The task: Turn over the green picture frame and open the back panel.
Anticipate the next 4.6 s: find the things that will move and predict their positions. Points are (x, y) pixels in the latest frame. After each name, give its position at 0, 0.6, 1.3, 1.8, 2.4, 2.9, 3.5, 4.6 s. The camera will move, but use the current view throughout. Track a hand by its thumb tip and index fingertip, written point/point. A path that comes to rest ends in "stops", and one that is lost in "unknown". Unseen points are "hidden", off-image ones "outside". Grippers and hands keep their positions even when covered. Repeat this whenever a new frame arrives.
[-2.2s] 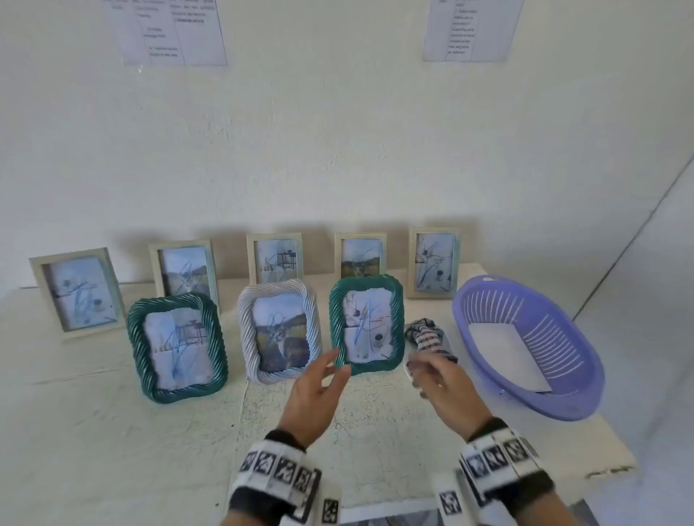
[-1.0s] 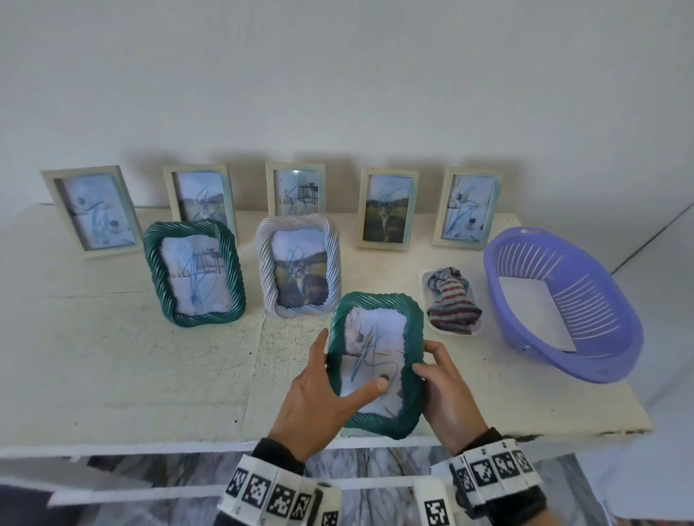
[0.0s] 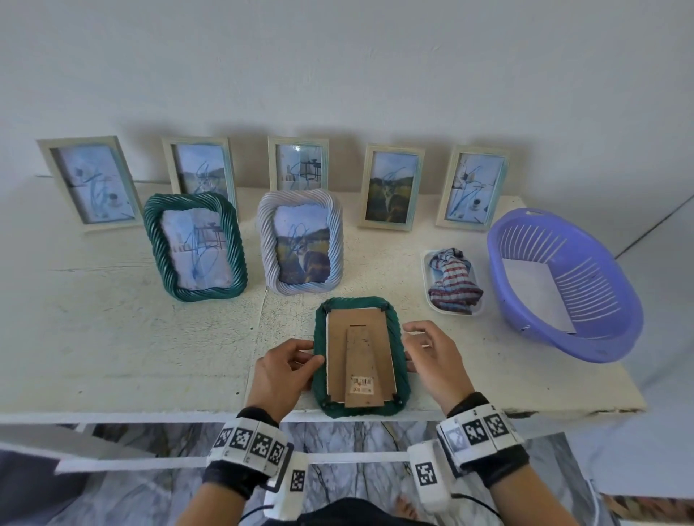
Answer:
left hand: (319, 358)/(319, 348) (320, 356)/(317, 354) (321, 349)/(316, 349) (335, 309)/(318, 314) (326, 314)/(319, 317) (358, 377)/(324, 325) (359, 377)/(323, 325) (325, 396)/(328, 352)
right hand: (403, 334)/(401, 330) (389, 334)/(383, 308) (380, 348)/(380, 319) (376, 356)/(375, 333) (376, 357)/(375, 332) (410, 379)/(393, 376) (410, 393)/(407, 405) (348, 387)/(371, 372)

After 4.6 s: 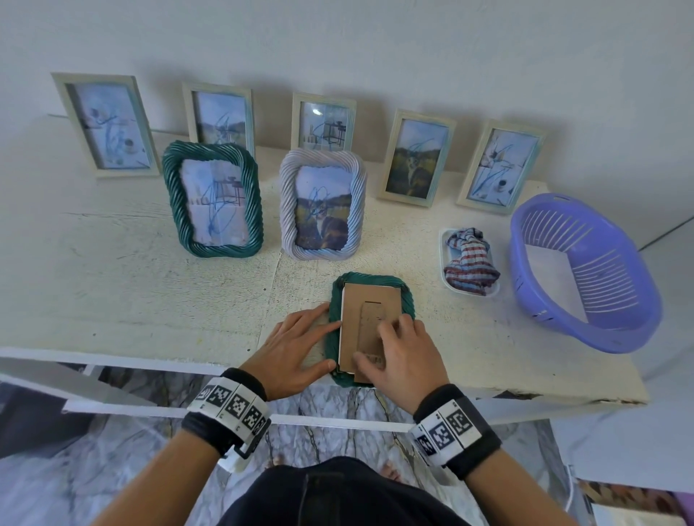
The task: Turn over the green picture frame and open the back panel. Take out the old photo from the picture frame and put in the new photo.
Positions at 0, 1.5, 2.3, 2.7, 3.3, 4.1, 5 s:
brown cardboard back panel: (370, 330) (464, 324) (469, 329) stops
old photo, pale still-life print: hidden (373, 330) (372, 326) (375, 312) (375, 315) (380, 306) (525, 361)
left hand: (335, 360)/(340, 320) (335, 361)/(341, 320) (336, 361)/(341, 319) (336, 361)/(339, 320) (326, 350)/(338, 314) (327, 359)/(344, 342) (397, 324)/(406, 303)
right hand: (358, 354)/(382, 342) (457, 341)/(460, 317) (369, 370)/(371, 359) (389, 341)/(381, 336) (376, 350)/(374, 328) (400, 336)/(392, 318) (568, 403)/(569, 387)

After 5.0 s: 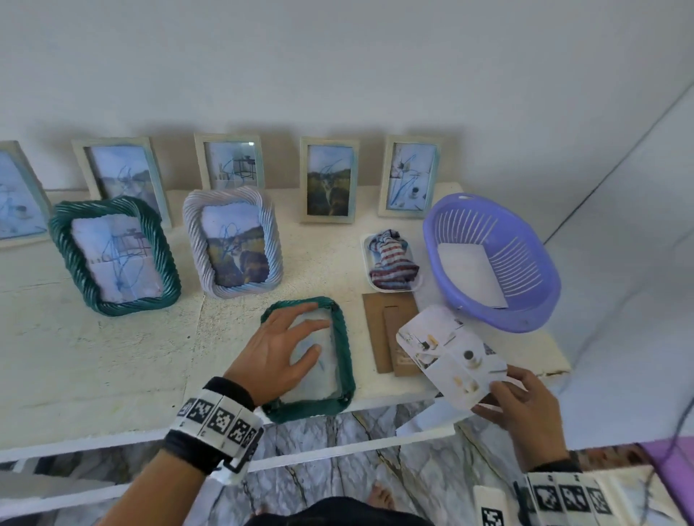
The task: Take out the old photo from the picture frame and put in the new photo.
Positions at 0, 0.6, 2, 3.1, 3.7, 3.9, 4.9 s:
old photo, pale still-life print: (450, 356) (504, 362) (474, 338) stops
new photo, deer landscape print: (471, 274) (471, 274) (471, 274) (486, 200) (324, 282) (308, 319) (304, 358)
left hand: (318, 347)/(328, 324) (456, 297)/(455, 283) (449, 299)/(447, 285) (419, 257)/(418, 237) (294, 299)/(292, 291) (283, 331)/(280, 327) (279, 364)/(269, 338)
right hand: (494, 388)/(492, 372) (542, 402)/(531, 386) (462, 244)/(460, 230) (499, 167)/(481, 159) (355, 295)/(354, 278) (339, 329)/(339, 321) (331, 354)/(330, 332)

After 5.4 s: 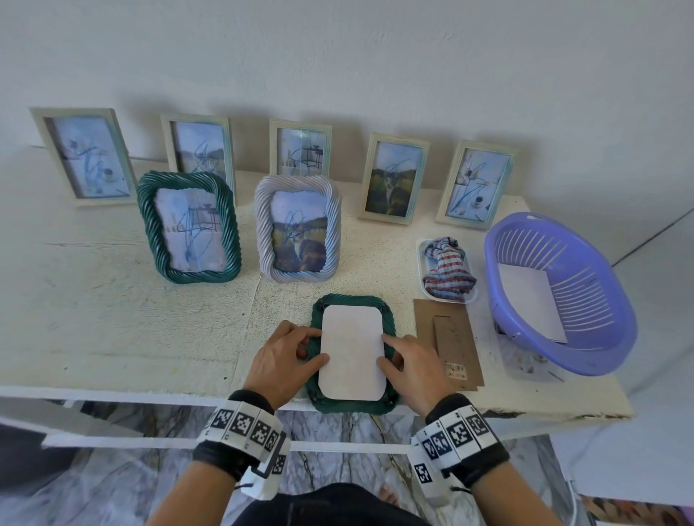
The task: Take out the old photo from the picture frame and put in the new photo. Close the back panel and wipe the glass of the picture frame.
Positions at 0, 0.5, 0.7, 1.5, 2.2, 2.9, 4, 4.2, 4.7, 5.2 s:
brown cardboard back panel: (448, 344) (443, 341) (441, 347) (350, 350) (350, 352) stops
left hand: (326, 352)/(320, 330) (322, 353)/(318, 335) (321, 354)/(319, 337) (313, 353)/(318, 337) (316, 354)/(321, 338) (353, 379)/(363, 363) (351, 387)/(362, 373) (352, 388)/(363, 372) (343, 376)/(349, 355) (307, 401)/(314, 396)
right hand: (379, 352)/(378, 332) (433, 342)/(459, 338) (432, 350)/(460, 345) (332, 351)/(368, 330) (330, 354)/(366, 327) (402, 396)/(385, 395) (386, 402)/(386, 399) (386, 401)/(390, 405) (365, 404)/(370, 380) (357, 413)/(358, 380)

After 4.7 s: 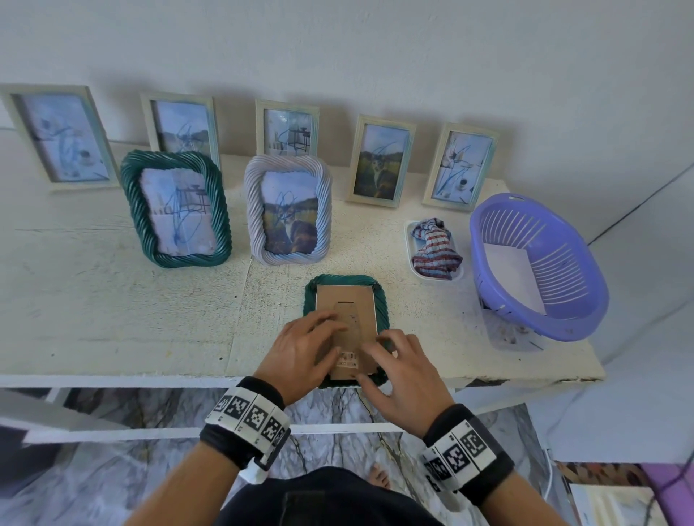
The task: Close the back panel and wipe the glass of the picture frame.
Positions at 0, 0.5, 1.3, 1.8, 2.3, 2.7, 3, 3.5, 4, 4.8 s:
left hand: (339, 351)/(344, 332) (305, 376)/(310, 372) (308, 384)/(316, 366) (303, 384)/(317, 371) (326, 345)/(330, 328) (347, 341)/(347, 303) (348, 342)/(345, 303) (348, 342)/(347, 303) (348, 345)/(345, 305) (340, 321)/(341, 295)
right hand: (361, 376)/(365, 355) (353, 386)/(353, 355) (354, 388)/(353, 357) (354, 389)/(353, 356) (357, 352)/(361, 326) (372, 306)/(375, 293) (378, 305)/(373, 287) (386, 297)/(374, 288) (374, 285)/(369, 282) (356, 313)/(358, 294)

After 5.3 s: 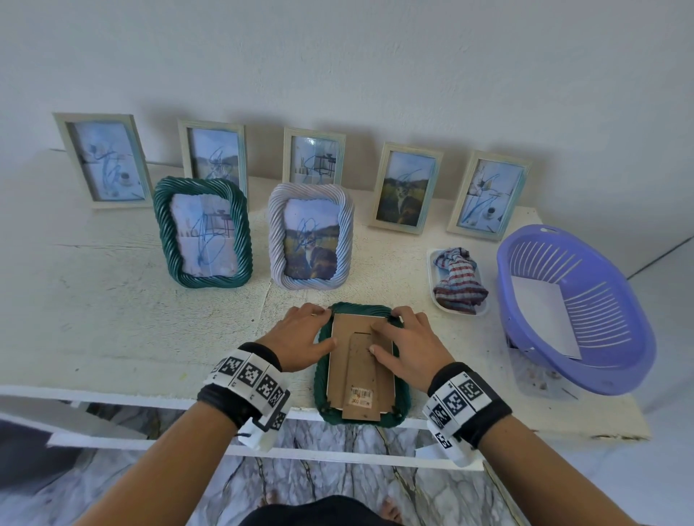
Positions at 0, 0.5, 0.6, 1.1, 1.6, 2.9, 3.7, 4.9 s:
green rope-edged picture frame: (362, 363) (363, 364) (362, 364) (362, 364) (366, 347) (363, 361) stops
striped cloth: (459, 281) (459, 281) (459, 281) (459, 281) (459, 281) (456, 276) (378, 325) (368, 348)
left hand: (336, 339)/(329, 309) (330, 322)/(331, 314) (331, 323)/(332, 315) (323, 335)/(316, 317) (354, 294)/(342, 272) (333, 382)/(341, 325) (329, 391)/(343, 318) (330, 392)/(343, 321)
right hand: (372, 346)/(372, 324) (373, 347)/(373, 326) (373, 346)/(372, 326) (373, 345)/(373, 326) (371, 335)/(363, 314) (443, 267)/(453, 256) (377, 341)/(372, 320) (374, 350)/(359, 346)

